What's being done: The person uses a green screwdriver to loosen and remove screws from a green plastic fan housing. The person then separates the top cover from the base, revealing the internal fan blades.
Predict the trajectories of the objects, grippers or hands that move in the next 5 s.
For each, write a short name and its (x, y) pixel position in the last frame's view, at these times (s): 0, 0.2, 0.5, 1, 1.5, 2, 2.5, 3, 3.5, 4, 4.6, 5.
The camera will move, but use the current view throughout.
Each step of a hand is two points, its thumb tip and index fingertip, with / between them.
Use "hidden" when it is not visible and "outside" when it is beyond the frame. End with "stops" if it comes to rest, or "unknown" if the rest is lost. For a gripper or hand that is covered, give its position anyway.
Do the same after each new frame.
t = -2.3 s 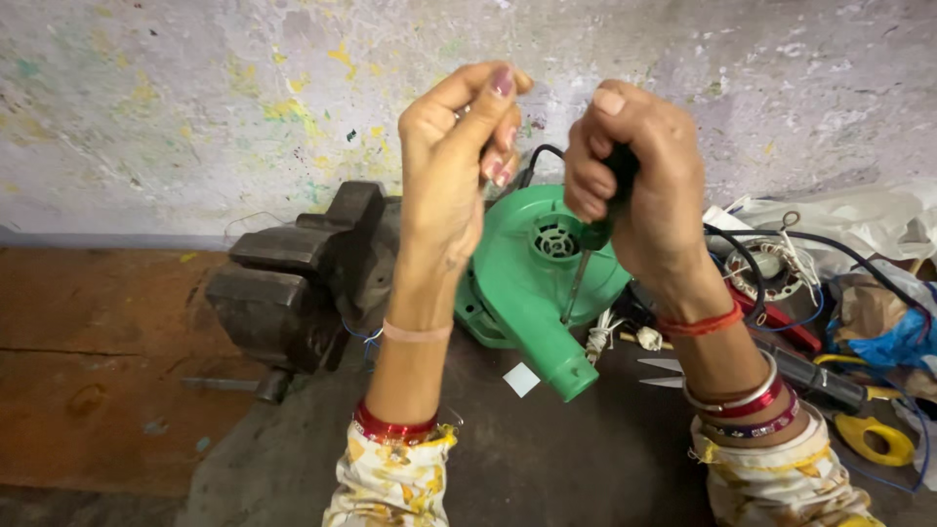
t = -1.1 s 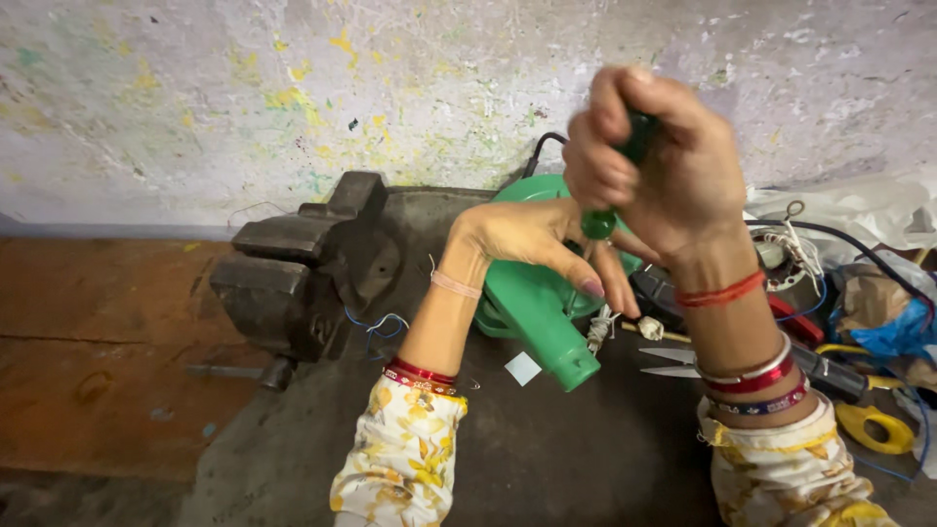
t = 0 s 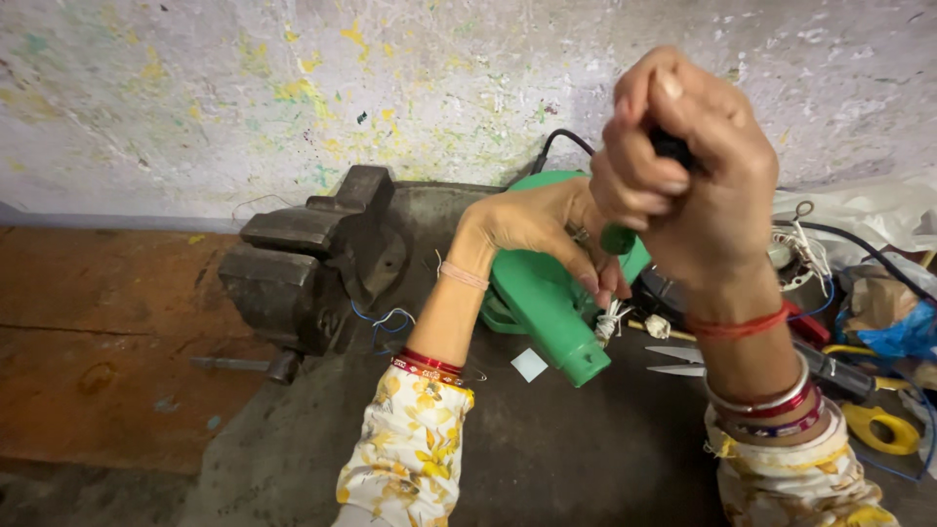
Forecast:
green-handled screwdriver: (621, 234) (623, 235) (614, 218) (618, 211) (616, 215) (619, 210) (617, 208) (617, 208) (611, 191) stops
left hand: (593, 293)/(605, 287) (595, 293)/(604, 287) (586, 292)/(595, 283) (586, 293)/(599, 286) (588, 295)/(607, 285) (590, 292)/(611, 278) (586, 292)/(603, 281) (587, 288)/(603, 281) (594, 283)/(636, 250) (598, 279)/(635, 253) (592, 272)/(622, 254) (595, 283)/(620, 262)
right hand: (682, 81)/(646, 125) (675, 96)/(648, 142) (621, 103)/(661, 109) (644, 144)/(637, 106) (622, 154)/(638, 81) (619, 141)/(645, 96) (614, 160)/(625, 106) (634, 133)/(635, 78) (643, 110)/(636, 73) (619, 121)/(633, 60) (651, 116)/(645, 73) (617, 117)/(646, 67)

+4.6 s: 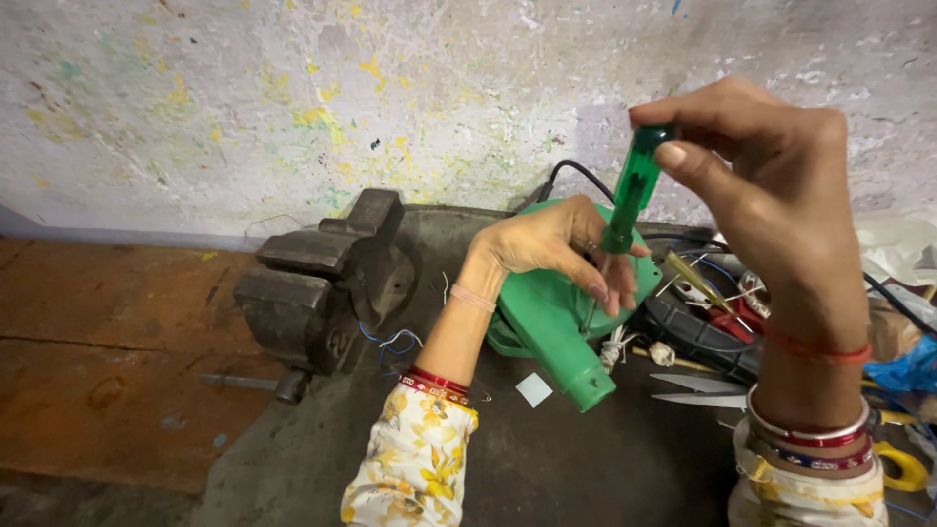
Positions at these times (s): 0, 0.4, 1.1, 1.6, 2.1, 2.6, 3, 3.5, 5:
left hand: (598, 297)/(628, 280) (601, 308)/(625, 288) (597, 305)/(637, 272) (608, 313)/(629, 271) (600, 307)/(610, 298) (601, 302)/(595, 291) (600, 300)/(606, 280) (594, 302)/(615, 285) (607, 301)/(622, 267)
right hand: (655, 152)/(649, 113) (622, 152)/(650, 107) (646, 165)/(630, 129) (617, 167)/(635, 120) (646, 155)/(643, 99) (658, 152)/(646, 106) (629, 161)/(641, 111) (648, 167)/(645, 118) (638, 158)/(642, 104)

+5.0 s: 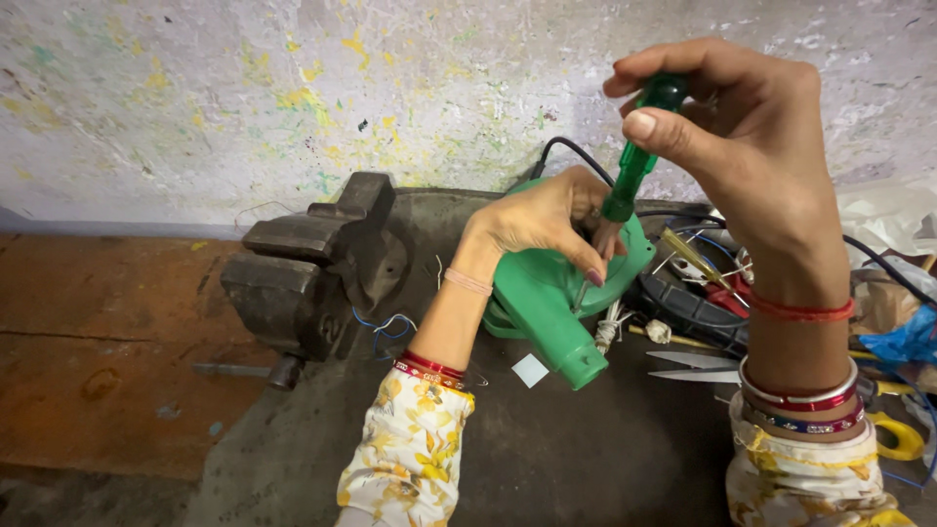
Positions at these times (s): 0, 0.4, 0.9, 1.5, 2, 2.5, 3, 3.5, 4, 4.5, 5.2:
green-handled screwdriver: (625, 190) (624, 187) (635, 192) (633, 167) (697, 122) (705, 123) (669, 155) (623, 185) (618, 183) stops
left hand: (601, 280)/(617, 244) (600, 280)/(619, 262) (607, 287)/(603, 265) (607, 265)/(615, 246) (592, 310)/(602, 294) (572, 307)/(584, 289) (572, 282)/(564, 263) (568, 284)/(586, 270) (581, 287)/(591, 273) (581, 285)/(592, 273) (582, 286)/(599, 274)
right hand: (631, 126)/(634, 69) (647, 109)/(648, 63) (626, 112)/(631, 63) (649, 114)/(653, 48) (717, 53)/(746, 0) (731, 53)/(756, 15) (686, 92)/(704, 35) (636, 138)/(643, 85) (633, 132)/(641, 81) (630, 132)/(638, 68) (617, 144)/(631, 81)

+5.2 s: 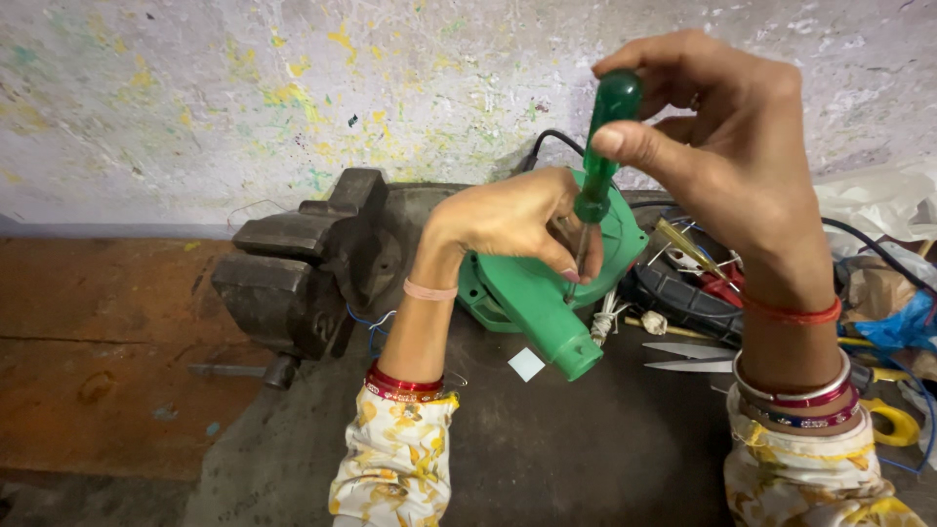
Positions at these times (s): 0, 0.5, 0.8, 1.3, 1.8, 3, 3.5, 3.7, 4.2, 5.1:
green-handled screwdriver: (597, 180) (606, 186) (606, 187) (613, 182) (617, 184) (598, 183) (536, 123) (511, 88) (529, 109) (527, 96)
left hand: (570, 282)/(587, 269) (582, 278)/(581, 265) (582, 275)/(586, 259) (581, 271)/(591, 255) (587, 267)/(600, 250) (587, 259)/(607, 227) (555, 186)/(566, 165) (517, 138)/(532, 121) (519, 149)/(524, 128) (496, 136)/(503, 125)
right hand: (598, 137)/(611, 72) (606, 126)/(613, 67) (629, 117)/(619, 69) (630, 116)/(639, 28) (630, 118)/(631, 22) (624, 126)/(612, 65) (643, 123)/(656, 112) (608, 267)/(584, 252) (576, 318)/(554, 293) (583, 313)/(568, 293)

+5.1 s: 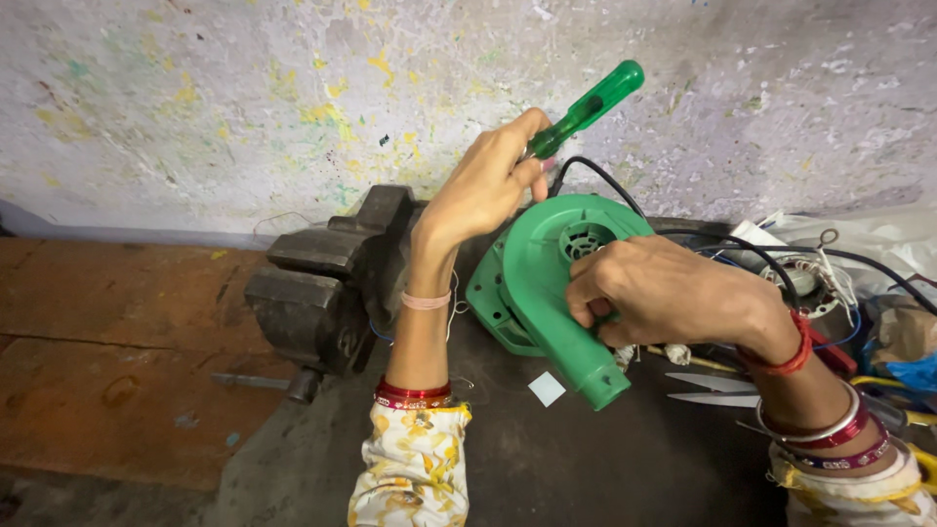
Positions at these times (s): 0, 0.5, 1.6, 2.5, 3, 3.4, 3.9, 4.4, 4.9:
green-handled screwdriver: (565, 127) (576, 141) (591, 167) (667, 126) (682, 124) (744, 104) (753, 102) (731, 113) (697, 124)
left hand: (533, 163)/(540, 154) (550, 168)/(560, 155) (573, 231)/(577, 193) (427, 266)/(428, 262) (522, 198)/(527, 182) (575, 223)/(546, 214) (585, 246)/(529, 231) (580, 230)/(552, 205) (580, 230)/(553, 201)
right hand: (612, 340)/(599, 320) (614, 339)/(597, 318) (600, 230)/(591, 196) (700, 102)/(668, 105) (716, 98)/(699, 83) (776, 71)/(775, 46) (772, 62)/(783, 51) (725, 98)/(755, 95) (691, 113)/(717, 93)

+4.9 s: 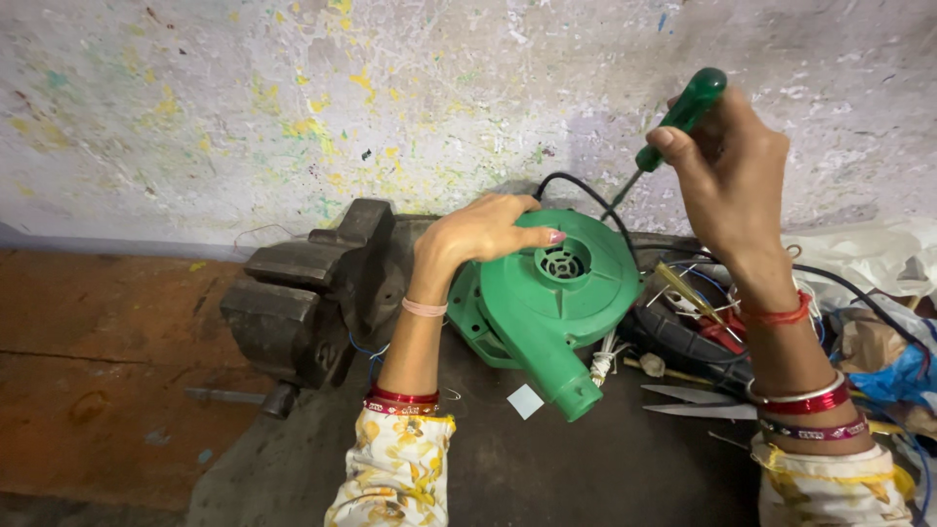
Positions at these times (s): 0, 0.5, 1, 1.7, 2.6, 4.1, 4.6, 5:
green-handled screwdriver: (663, 141) (715, 167) (802, 131) (617, 318) (697, 227) (632, 237) (631, 243) (629, 246)
green plastic fan housing: (545, 302) (547, 302) (547, 301) (543, 298) (587, 289) (593, 299) stops
black power cord: (586, 187) (631, 189) (632, 191) (632, 191) hidden hidden hidden hidden
left hand: (557, 241)/(533, 212) (557, 239)/(534, 213) (556, 233)/(530, 218) (534, 227)/(541, 202) (528, 221)/(514, 235) (556, 301)/(584, 218) (558, 300)/(583, 222) (547, 327)/(592, 208)
right hand: (658, 130)/(681, 112) (713, 145)/(735, 138) (782, 101)/(781, 100) (527, 398)/(529, 303) (687, 264)/(675, 222) (642, 196)/(639, 140) (640, 205)/(637, 151) (623, 216)/(629, 153)

